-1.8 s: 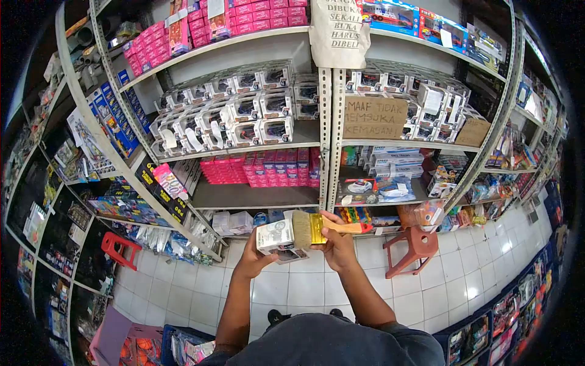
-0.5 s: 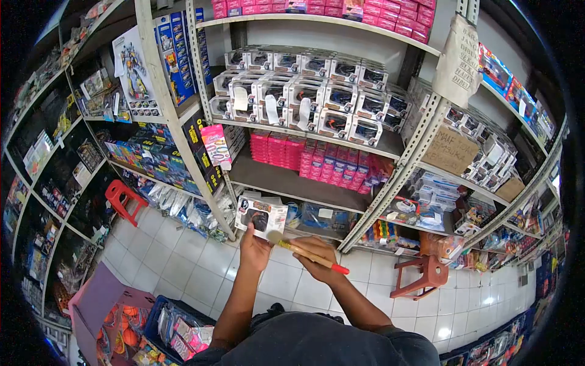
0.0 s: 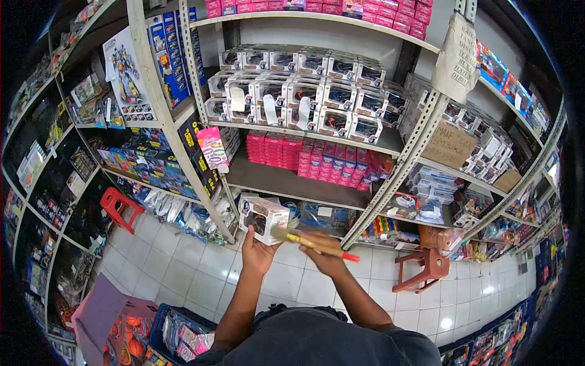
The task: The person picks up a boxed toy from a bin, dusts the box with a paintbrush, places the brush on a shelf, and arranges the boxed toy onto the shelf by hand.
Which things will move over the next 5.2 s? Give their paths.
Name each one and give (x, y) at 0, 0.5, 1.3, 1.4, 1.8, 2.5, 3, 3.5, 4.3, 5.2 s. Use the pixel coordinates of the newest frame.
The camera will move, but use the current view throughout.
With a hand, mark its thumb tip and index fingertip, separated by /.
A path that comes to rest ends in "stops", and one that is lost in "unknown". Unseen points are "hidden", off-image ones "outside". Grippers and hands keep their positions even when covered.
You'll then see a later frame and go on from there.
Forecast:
white boxed toy motorcycle: (264, 221) (266, 223) (321, 238) (328, 237) (358, 246) (361, 251) (390, 260) (385, 252) (384, 246) (378, 239)
wooden paintbrush with red tip: (313, 243) (327, 238) (370, 233) (378, 233) (406, 225) (410, 250) (423, 250) (435, 257) (433, 252) (428, 261)
left hand: (249, 226)/(262, 215) (248, 228)/(259, 218) (303, 237)/(321, 230) (320, 236)/(328, 226) (361, 245)/(358, 233) (355, 255)/(360, 241) (393, 266)/(384, 243) (378, 252)/(378, 243) (376, 245)/(375, 237) (375, 245)/(371, 235)
right hand: (301, 250)/(300, 235) (317, 243)/(316, 230) (362, 239)/(361, 224) (369, 239)/(368, 223) (398, 231)/(395, 212) (405, 257)/(400, 238) (417, 256)/(414, 237) (426, 260)/(427, 251) (424, 255)/(425, 246) (420, 264)/(420, 257)

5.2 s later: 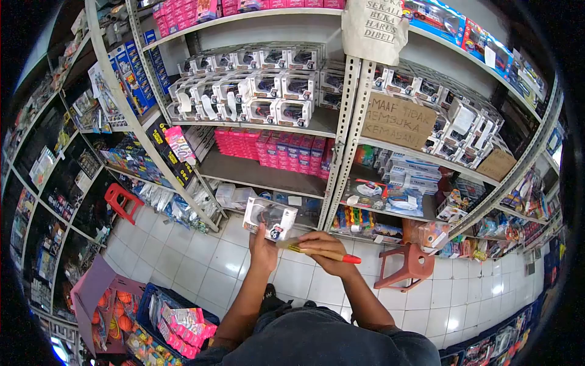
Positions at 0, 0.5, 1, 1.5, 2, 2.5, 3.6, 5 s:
white boxed toy motorcycle: (269, 220) (267, 220) (239, 182) (233, 156) (230, 149) (254, 158) (235, 159) (228, 153)
wooden paintbrush with red tip: (317, 253) (308, 209) (304, 166) (278, 158) (297, 161) (325, 107) (312, 99) (261, 81)
left hand: (260, 225)/(265, 216) (275, 230)/(264, 207) (243, 192)/(230, 176) (222, 161)/(228, 155) (219, 153)/(226, 147) (242, 163)/(248, 156) (225, 162)/(230, 156) (218, 158)/(223, 152)
right hand: (308, 253)/(302, 244) (297, 212)/(302, 199) (297, 167)/(306, 162) (275, 159)/(278, 154) (295, 159)/(298, 157) (322, 111)/(330, 98) (308, 114)/(313, 96) (258, 109)/(264, 104)

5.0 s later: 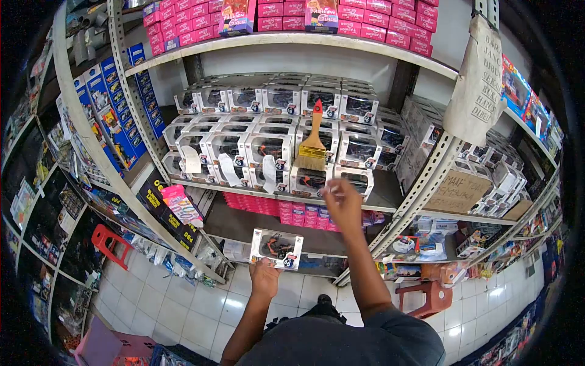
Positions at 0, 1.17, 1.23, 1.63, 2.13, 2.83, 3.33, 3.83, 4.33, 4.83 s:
white boxed toy motorcycle: (276, 250) (368, 266) (375, 267) (399, 299) (405, 314) (419, 316) (411, 326) (412, 328) (415, 329) (409, 331)

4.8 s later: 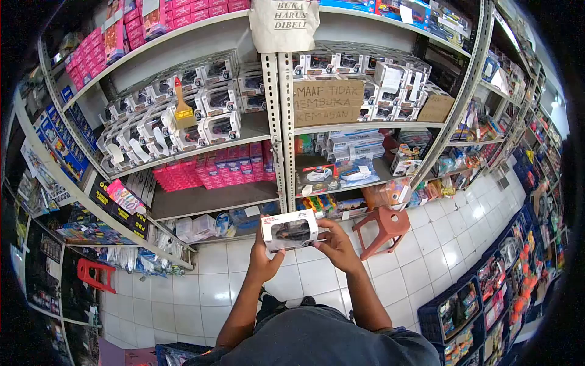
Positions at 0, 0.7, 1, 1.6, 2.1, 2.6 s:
white boxed toy motorcycle: (290, 231) (276, 231) (261, 232) (242, 205) (228, 181) (224, 173)
left hand: (283, 251)/(266, 220) (271, 243)/(257, 223) (251, 238)/(248, 229) (227, 214)/(232, 204) (214, 185)/(217, 180) (200, 174)/(213, 165)
right hand: (315, 246)/(316, 223) (306, 246)/(303, 224) (294, 248)/(292, 217) (259, 218)/(262, 186) (240, 182)/(243, 171) (236, 184)/(241, 167)

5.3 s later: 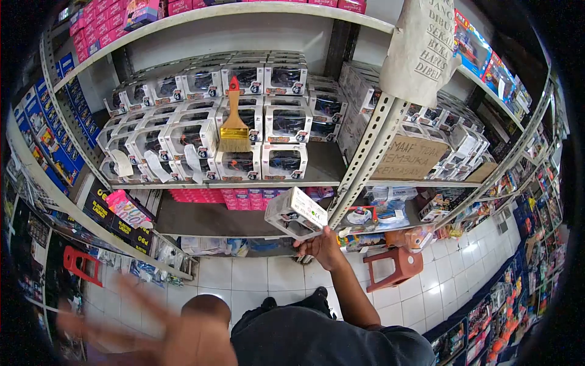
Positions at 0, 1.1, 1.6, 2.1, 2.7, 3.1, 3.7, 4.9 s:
white boxed toy motorcycle: (296, 214) (289, 215) (295, 212) (294, 216) (285, 211) (277, 205) (292, 205) (327, 191)
left hand: (165, 328)/(79, 307) (273, 212)/(269, 192) (269, 210)/(270, 195) (271, 215)/(267, 194) (272, 221)/(263, 200) (262, 215)/(257, 205) (275, 212)/(279, 202) (315, 199)/(311, 188)
right hand: (328, 225)/(300, 229) (319, 222)/(313, 205) (313, 220)/(308, 212) (314, 226)/(311, 216) (311, 210)/(332, 181) (307, 207)/(330, 180) (310, 199)/(327, 180) (308, 206)/(311, 197)

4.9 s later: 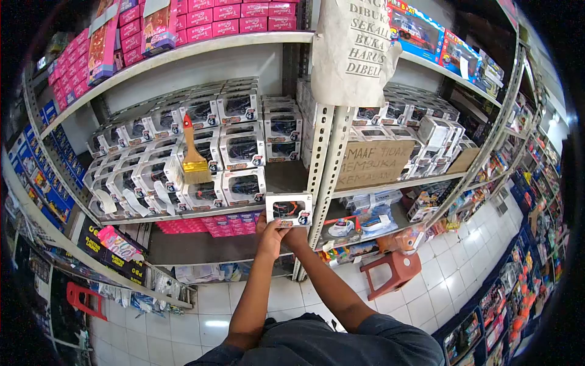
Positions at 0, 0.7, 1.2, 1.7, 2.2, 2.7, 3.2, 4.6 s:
white boxed toy motorcycle: (289, 210) (283, 209) (310, 198) (316, 209) (315, 196) (315, 173) (336, 159) (282, 127)
left hand: (277, 219)/(274, 208) (274, 223)/(268, 213) (302, 211)/(291, 199) (307, 226)/(296, 206) (300, 221)/(288, 192) (317, 200)/(297, 173) (334, 197)/(310, 139) (274, 166)/(233, 99)
right hand: (278, 225)/(280, 217) (318, 213)/(315, 216) (334, 206)/(336, 198) (337, 212)/(342, 191) (338, 201)/(338, 165) (326, 198)/(343, 144) (342, 173)/(347, 124) (317, 137)/(315, 98)

